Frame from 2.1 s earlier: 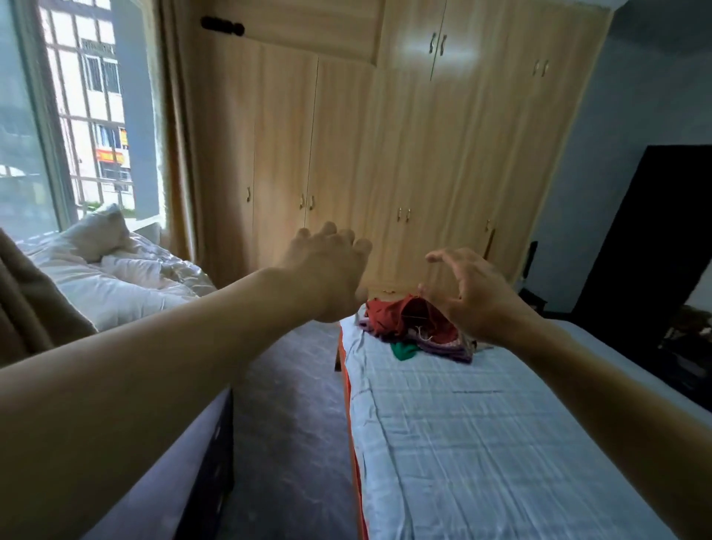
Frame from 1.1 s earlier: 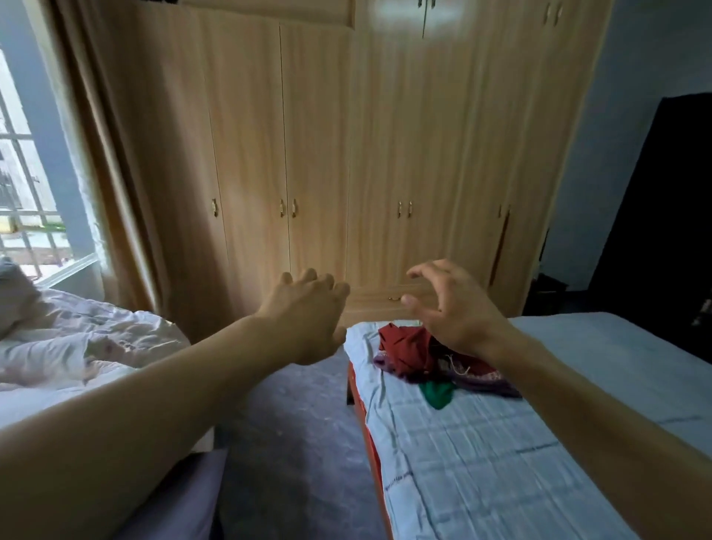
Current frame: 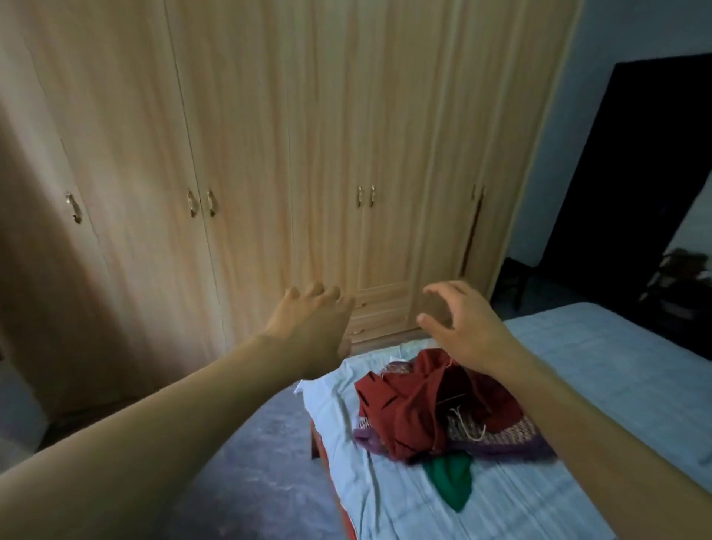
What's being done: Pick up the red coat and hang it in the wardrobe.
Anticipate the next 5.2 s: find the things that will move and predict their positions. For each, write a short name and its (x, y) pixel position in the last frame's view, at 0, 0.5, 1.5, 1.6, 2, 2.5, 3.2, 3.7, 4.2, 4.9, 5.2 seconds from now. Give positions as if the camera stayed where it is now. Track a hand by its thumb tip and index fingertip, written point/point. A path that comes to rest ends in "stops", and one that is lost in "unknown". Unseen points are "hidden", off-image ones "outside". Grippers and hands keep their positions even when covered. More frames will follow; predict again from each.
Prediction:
red coat with black dashes on a hanger: (425, 401) (425, 401) (425, 401) (425, 401) (425, 401) (443, 393) (446, 382) (448, 319) (508, 257) (499, 235) (479, 251)
left hand: (354, 336)/(347, 305) (352, 305)/(355, 283) (433, 302)/(438, 295) (433, 306)/(438, 299) (435, 328)/(436, 323) (441, 367)/(440, 358) (447, 351)/(447, 350) (473, 262)/(472, 261) (516, 187)/(515, 185) (510, 158)/(517, 153) (491, 174)/(497, 171)
right hand: (417, 315)/(424, 290) (416, 304)/(426, 289) (473, 309)/(482, 302) (475, 313)/(484, 307) (487, 347)/(483, 335) (477, 372)/(471, 359) (483, 352)/(479, 350) (515, 279)/(521, 278) (565, 185)/(579, 186) (578, 166)/(581, 166) (531, 176)/(534, 176)

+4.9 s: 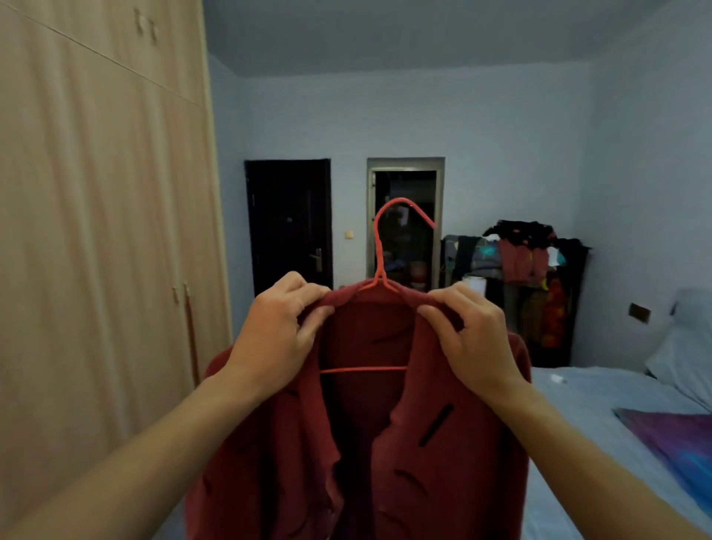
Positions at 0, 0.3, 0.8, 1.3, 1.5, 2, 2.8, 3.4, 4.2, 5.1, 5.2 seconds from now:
red coat with black dashes on a hanger: (367, 429) (362, 483) outside outside outside outside outside outside hidden hidden hidden
left hand: (330, 306)/(332, 296) (321, 343)/(327, 334) (251, 377)/(252, 383) (224, 462)/(229, 423) (218, 471)/(233, 427) (191, 434)/(207, 393) (124, 445)/(138, 434) outside/(2, 488) unknown
right hand: (425, 303)/(424, 301) (383, 332)/(382, 328) (304, 356)/(305, 359) (177, 423)/(233, 370) (208, 436)/(220, 368) (248, 453)/(199, 422) (274, 439)/(298, 429) (230, 441)/(225, 442) unknown

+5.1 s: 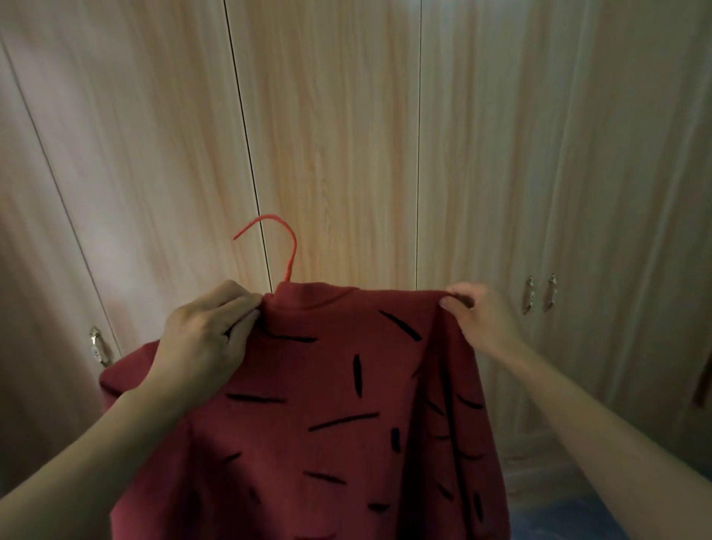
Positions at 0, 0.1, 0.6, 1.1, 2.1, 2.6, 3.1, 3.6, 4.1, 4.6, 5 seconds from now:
red coat with black dashes on a hanger: (323, 418) (328, 408) (286, 376) (219, 349) (209, 309) (197, 328) (193, 359) (197, 359) (179, 369) (206, 392) (268, 408)
wooden wardrobe door, right-hinged: (334, 189) (334, 189) (334, 189) (334, 189) (334, 189) (334, 189) (334, 189) (332, 239) (332, 237) (347, 256) (388, 244)
left hand: (253, 305)/(261, 301) (264, 302)/(272, 299) (229, 280)/(237, 278) (179, 267)/(187, 275) (166, 265)/(179, 263) (200, 293)/(197, 282) (189, 326)/(192, 324) (189, 331)/(194, 329) (179, 340)/(179, 336) (219, 349)/(226, 348) (282, 365)/(290, 357)
right hand: (441, 299)/(436, 308) (434, 280)/(427, 287) (352, 288)/(345, 295) (246, 260)/(258, 273) (232, 248)/(231, 256) (212, 284)/(213, 289) (216, 329)/(220, 328) (261, 310)/(276, 296) (263, 327)/(282, 309) (300, 362)/(324, 330) (365, 385)/(383, 328)

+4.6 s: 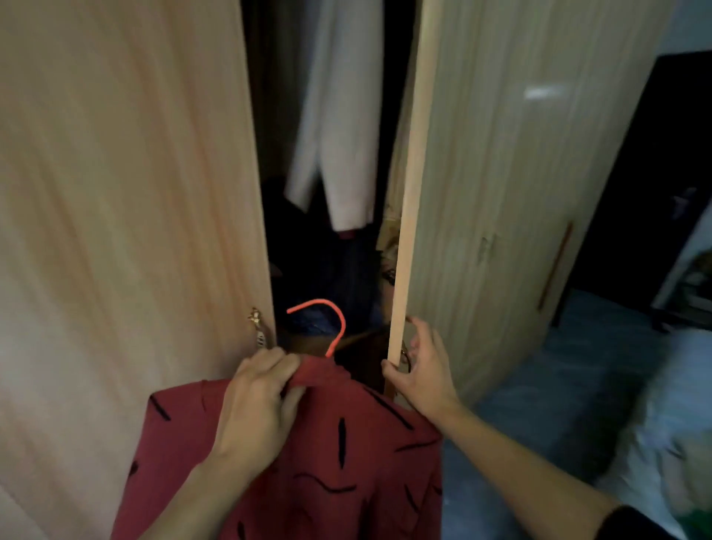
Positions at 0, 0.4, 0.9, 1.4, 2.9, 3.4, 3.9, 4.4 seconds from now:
red coat with black dashes on a hanger: (311, 457) (442, 439) (530, 406) (543, 399) (378, 353) (385, 373) (463, 424) (522, 521)
wooden wardrobe door, right-hinged: (414, 223) (481, 203) (535, 194) (541, 184) stops
wooden wardrobe door, left-hinged: (128, 245) (128, 245) (128, 245) (128, 245) (128, 245) (139, 177) (116, 188) (78, 202)
left hand: (302, 385)/(302, 380) (425, 377)/(435, 364) (522, 344)/(524, 336) (510, 334)/(520, 323) (286, 245)/(272, 227) (284, 261)/(280, 242) (306, 299)/(305, 270) (282, 411)/(270, 376)
right hand: (382, 366)/(402, 318) (477, 369)/(518, 301) (574, 333)/(604, 279) (585, 326)/(570, 314) (426, 287)/(424, 289) (443, 305)/(443, 309) (506, 325)/(507, 329) (535, 366)/(531, 364)

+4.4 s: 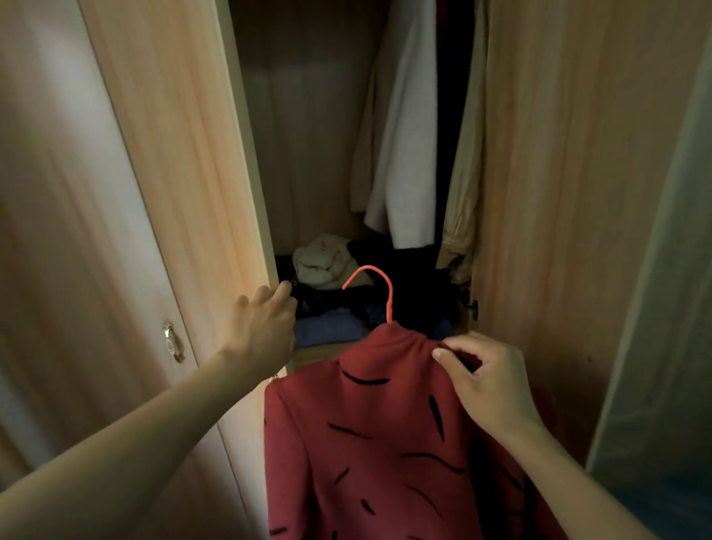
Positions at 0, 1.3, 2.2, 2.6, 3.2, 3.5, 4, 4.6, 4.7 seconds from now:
red coat with black dashes on a hanger: (384, 440) (191, 525) (254, 465) (306, 320) (286, 171) (292, 133) (329, 113) (347, 74) (353, 63)
wooden wardrobe door, left-hinged: (206, 223) (18, 257) (11, 281) (11, 281) (11, 281) (11, 281) hidden hidden hidden
left hand: (281, 338)/(280, 318) outside/(22, 416) (203, 383)/(219, 366) (255, 259)/(262, 256) (233, 107)/(237, 103) (244, 66)/(248, 59) (288, 51)/(292, 43) (310, 25)/(314, 17) (317, 11)/(321, 3)
right hand: (437, 349)/(436, 347) (260, 390)/(259, 387) (321, 355)/(314, 356) (356, 254)/(354, 250) (324, 105)/(322, 104) (328, 62)/(327, 60) (356, 47)/(353, 45) (370, 9)/(364, 8) outside

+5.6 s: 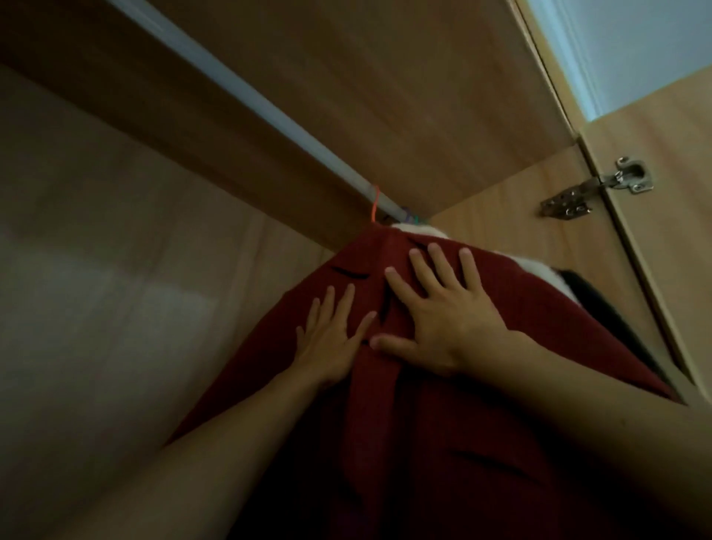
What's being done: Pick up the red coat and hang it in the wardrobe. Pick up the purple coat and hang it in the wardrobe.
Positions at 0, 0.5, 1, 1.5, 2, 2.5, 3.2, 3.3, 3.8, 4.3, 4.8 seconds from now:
red coat with black dashes on a hanger: (406, 390) (421, 413) (402, 451) (395, 472) (399, 522) outside hidden hidden hidden hidden hidden
left hand: (371, 316)/(351, 285) (401, 354)/(371, 312) (364, 402)/(345, 352) (310, 472)/(289, 417) (300, 498)/(284, 445) (244, 481)/(242, 413) unknown
right hand: (369, 332)/(391, 264) (426, 406)/(416, 312) (371, 440)/(364, 392) outside/(461, 534) outside outside unknown

